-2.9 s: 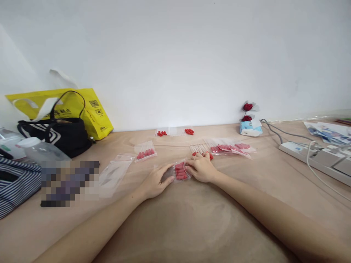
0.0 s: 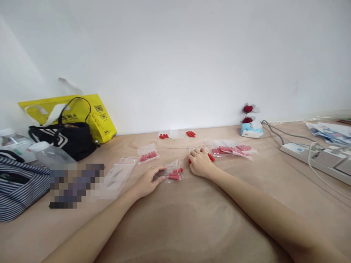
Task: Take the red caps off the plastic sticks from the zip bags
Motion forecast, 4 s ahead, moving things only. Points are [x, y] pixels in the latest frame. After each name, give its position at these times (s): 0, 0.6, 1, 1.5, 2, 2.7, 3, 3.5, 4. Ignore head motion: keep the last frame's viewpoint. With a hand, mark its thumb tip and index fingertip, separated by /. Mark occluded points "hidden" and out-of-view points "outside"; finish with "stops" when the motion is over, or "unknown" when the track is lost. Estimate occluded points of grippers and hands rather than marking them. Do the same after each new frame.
bunch of red-capped plastic sticks: [173, 175] [173, 174] [174, 174] [182, 168] [187, 165] [191, 157] [189, 159] [186, 156] [186, 157]
left hand: [165, 177]/[167, 170] [166, 174]/[167, 168] [166, 176]/[168, 169] [166, 176]/[168, 169] [166, 177]/[167, 169] [167, 181]/[174, 174] stops
right hand: [191, 163]/[190, 162] [177, 183]/[174, 172] [174, 184]/[175, 175] [186, 174]/[180, 169] [189, 163]/[192, 161] [191, 152]/[189, 153] [189, 155]/[188, 155] [183, 156]/[186, 157] [184, 158]/[186, 158]

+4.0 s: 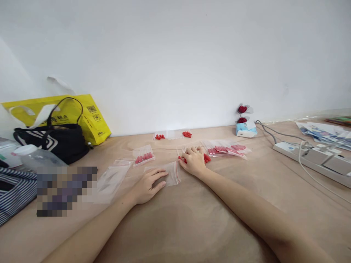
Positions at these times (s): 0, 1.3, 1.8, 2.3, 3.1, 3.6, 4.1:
clear zip bag of red-capped sticks: [170, 175] [110, 174] [113, 178] stops
clear zip bag of red-capped sticks: [144, 155] [144, 155] [145, 154] [159, 156] [164, 165] stops
left hand: [165, 182]/[169, 175] [111, 165]/[106, 158] [140, 162]/[140, 157] [163, 161]/[162, 165] [167, 175]/[167, 180] [168, 173]/[167, 179] [169, 172]/[167, 177]
right hand: [181, 159]/[183, 159] [190, 167]/[189, 166] [191, 168]/[190, 170] [188, 169]/[189, 171] [177, 171]/[176, 170] [172, 172]/[172, 175] [171, 173]/[171, 177]

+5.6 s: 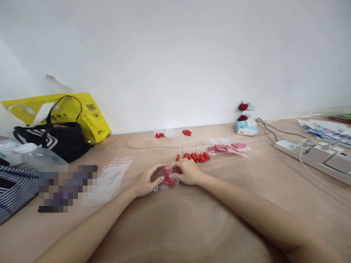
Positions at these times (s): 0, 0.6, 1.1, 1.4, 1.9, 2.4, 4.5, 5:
bunch of red-capped plastic sticks: [168, 175] [167, 174] [169, 174] [174, 171] [178, 172] [183, 173] hidden [175, 156]
right hand: [171, 176]/[173, 173] [171, 177]/[168, 175] [169, 175]/[171, 177] [176, 173]/[177, 175] [180, 179]/[176, 175] [186, 179]/[181, 172] [194, 169]/[193, 160] [192, 175]/[189, 174]

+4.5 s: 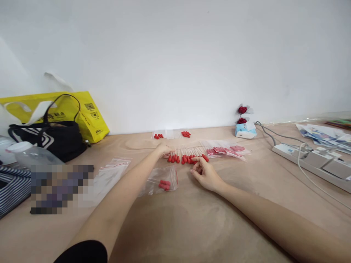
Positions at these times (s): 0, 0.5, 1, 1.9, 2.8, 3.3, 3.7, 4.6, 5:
bunch of red-capped plastic sticks: [162, 184] [162, 184] [164, 185] [170, 182] [183, 159] [162, 154] [160, 157] [164, 159] [165, 159]
right hand: [192, 172]/[192, 162] [190, 178]/[187, 176] [174, 183]/[170, 184] [171, 188]/[168, 185] [191, 165]/[193, 163] [181, 180]/[178, 175] [181, 181]/[179, 180] [180, 180]/[181, 182] [176, 187]/[183, 188]

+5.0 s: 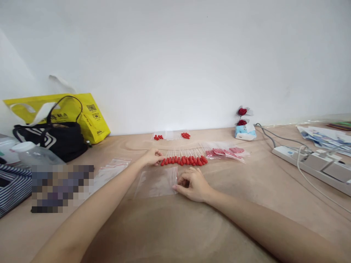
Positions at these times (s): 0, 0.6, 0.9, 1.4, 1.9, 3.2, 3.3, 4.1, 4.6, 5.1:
clear zip bag of red-capped sticks: [157, 182] [158, 184] [157, 184] [161, 182] [161, 181] [112, 184] stops
clear zip bag of red-capped sticks: [231, 152] [231, 152] [231, 152] [231, 152] [231, 152] [225, 146] [222, 138] [170, 187] [170, 189] [169, 189]
bunch of red-capped plastic sticks: [164, 160] [169, 159] [169, 159] [177, 158] [170, 159] stops
left hand: [168, 158]/[162, 158] [156, 162]/[152, 160] [157, 157]/[157, 154] [178, 157]/[176, 155] [171, 186]/[175, 171] [155, 174]/[156, 171] [160, 173]/[162, 170] [172, 184]/[176, 175] [181, 183]/[186, 179] [180, 181]/[186, 184]
right hand: [174, 188]/[182, 189] [176, 186]/[180, 189] [176, 186]/[180, 190] [177, 186]/[181, 189] [181, 181]/[183, 188] [228, 142]/[229, 142] [227, 135]/[228, 135] [179, 172]/[182, 172] [190, 184]/[190, 186] [188, 187]/[186, 188]

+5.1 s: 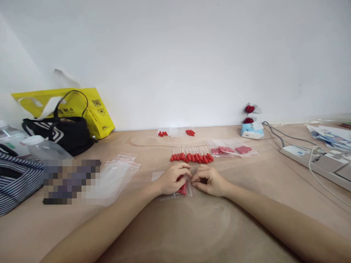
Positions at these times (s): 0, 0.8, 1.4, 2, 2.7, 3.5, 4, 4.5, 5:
left hand: [186, 177]/[192, 181] [186, 178]/[190, 179] [186, 178]/[186, 180] [185, 175]/[189, 178] [187, 174]/[191, 176] [185, 174]/[188, 176] [185, 176]/[184, 181] [185, 176]/[184, 182] [182, 173]/[184, 178]
right hand: [194, 184]/[192, 185] [194, 183]/[192, 186] [193, 184]/[192, 185] [193, 179]/[192, 181] [195, 176]/[192, 178] [192, 176]/[192, 180] [190, 176]/[193, 182] [189, 176]/[193, 182] [189, 175]/[190, 178]

